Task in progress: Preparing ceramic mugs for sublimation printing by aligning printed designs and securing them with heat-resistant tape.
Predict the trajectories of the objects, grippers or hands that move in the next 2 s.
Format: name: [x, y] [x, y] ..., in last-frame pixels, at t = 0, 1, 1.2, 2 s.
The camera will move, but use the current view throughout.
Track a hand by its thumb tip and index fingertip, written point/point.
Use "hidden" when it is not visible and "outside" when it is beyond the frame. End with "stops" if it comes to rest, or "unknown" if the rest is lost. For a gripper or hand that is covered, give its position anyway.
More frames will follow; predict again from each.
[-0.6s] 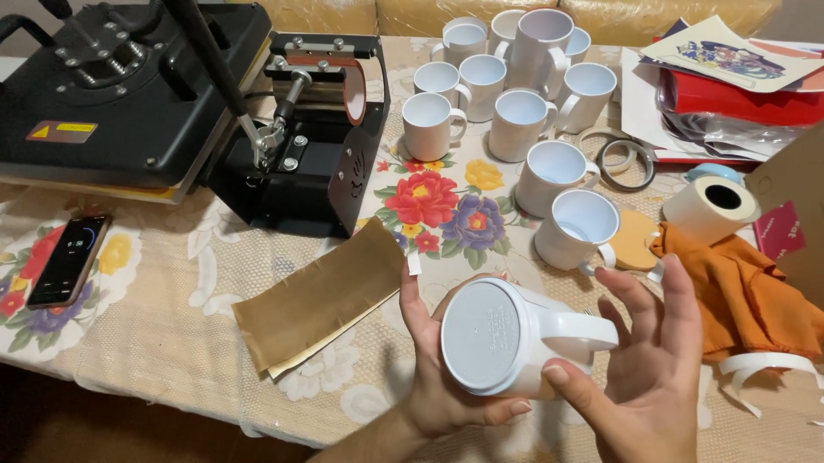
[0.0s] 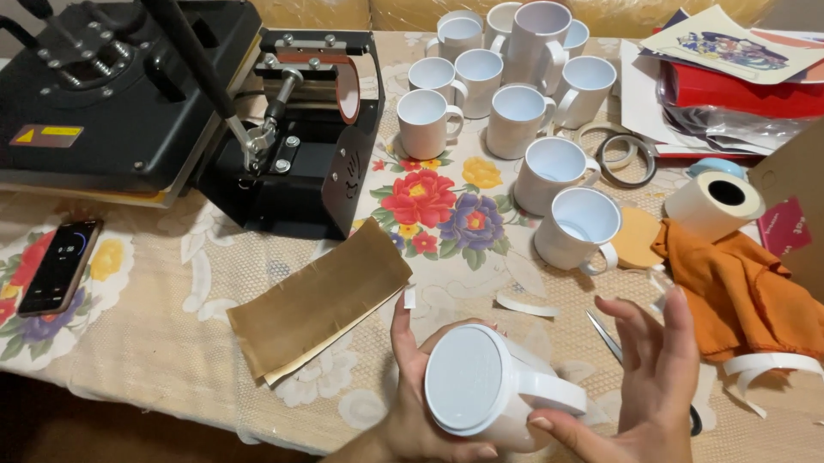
white ceramic mug: [487, 386] [467, 240] [481, 242] [575, 244]
white ceramic mug: [575, 229] [577, 227] [580, 229] [725, 192]
left hand: [490, 446]/[403, 293] [524, 252]/[481, 178] [529, 248]/[489, 163] [566, 273]/[596, 164]
right hand: [538, 417]/[674, 291] [603, 267]/[678, 221] [610, 270]/[690, 221] [738, 254]/outside

